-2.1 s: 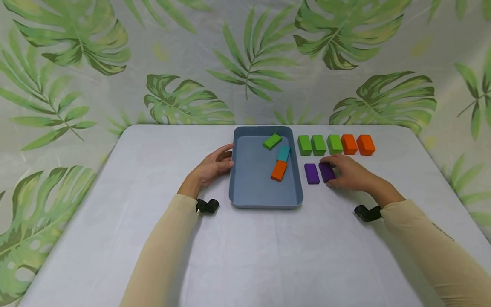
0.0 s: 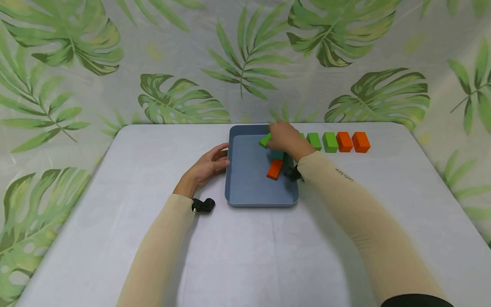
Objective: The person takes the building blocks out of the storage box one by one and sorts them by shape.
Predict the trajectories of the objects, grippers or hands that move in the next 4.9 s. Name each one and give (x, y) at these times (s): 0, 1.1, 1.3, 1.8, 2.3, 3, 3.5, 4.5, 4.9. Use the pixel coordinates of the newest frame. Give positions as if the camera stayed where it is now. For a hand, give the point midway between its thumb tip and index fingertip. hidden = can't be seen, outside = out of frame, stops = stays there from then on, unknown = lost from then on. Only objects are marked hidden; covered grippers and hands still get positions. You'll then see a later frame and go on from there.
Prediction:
green flat block: (266, 140) (265, 141) (264, 143) (262, 145) (272, 143) (310, 147) (349, 150) (348, 165) (343, 168)
right hand: (271, 141) (266, 144) (266, 143) (263, 143) (273, 145) (311, 147) (348, 152) (349, 167) (344, 168)

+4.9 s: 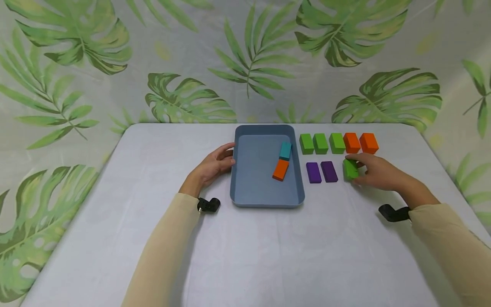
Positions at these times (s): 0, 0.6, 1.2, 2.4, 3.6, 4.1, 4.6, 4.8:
right hand: (351, 169) (347, 168) (346, 170) (294, 151) (277, 171) stops

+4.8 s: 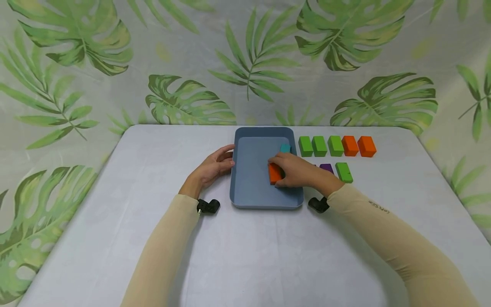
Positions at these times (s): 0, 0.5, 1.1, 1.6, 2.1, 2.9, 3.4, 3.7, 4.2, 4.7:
orange flat block: (275, 173) (279, 164) (311, 157) (345, 153) (371, 156) (367, 169) (364, 170) (363, 171) (359, 171) (359, 171)
right hand: (274, 173) (279, 165) (310, 156) (343, 154) (370, 159) (365, 170) (363, 171) (363, 171) stops

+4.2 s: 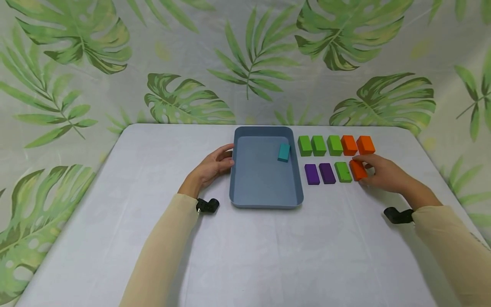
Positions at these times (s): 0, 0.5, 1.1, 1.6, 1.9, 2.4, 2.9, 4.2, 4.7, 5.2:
right hand: (358, 171) (358, 171) (362, 165) (354, 160) (338, 155) (316, 151) (293, 148) (281, 156) stops

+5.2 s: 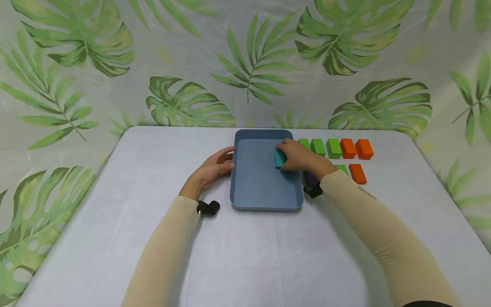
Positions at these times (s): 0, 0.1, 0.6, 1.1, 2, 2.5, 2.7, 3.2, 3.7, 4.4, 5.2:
teal flat block: (280, 159) (280, 159) (289, 155) (326, 151) (382, 166) (382, 169) (380, 169) (375, 172) stops
right hand: (280, 158) (280, 157) (289, 154) (327, 152) (380, 167) (379, 169) (378, 169) (374, 171) (372, 172) (380, 172) (386, 159)

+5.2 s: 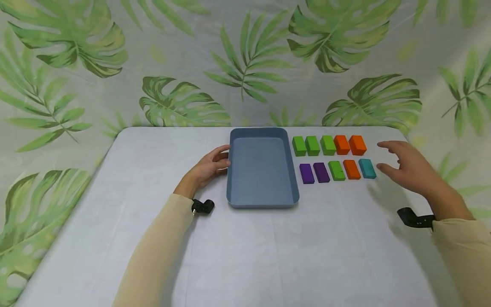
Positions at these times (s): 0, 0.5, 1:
left hand: (234, 154) (221, 144) unknown
right hand: (378, 155) (329, 147) unknown

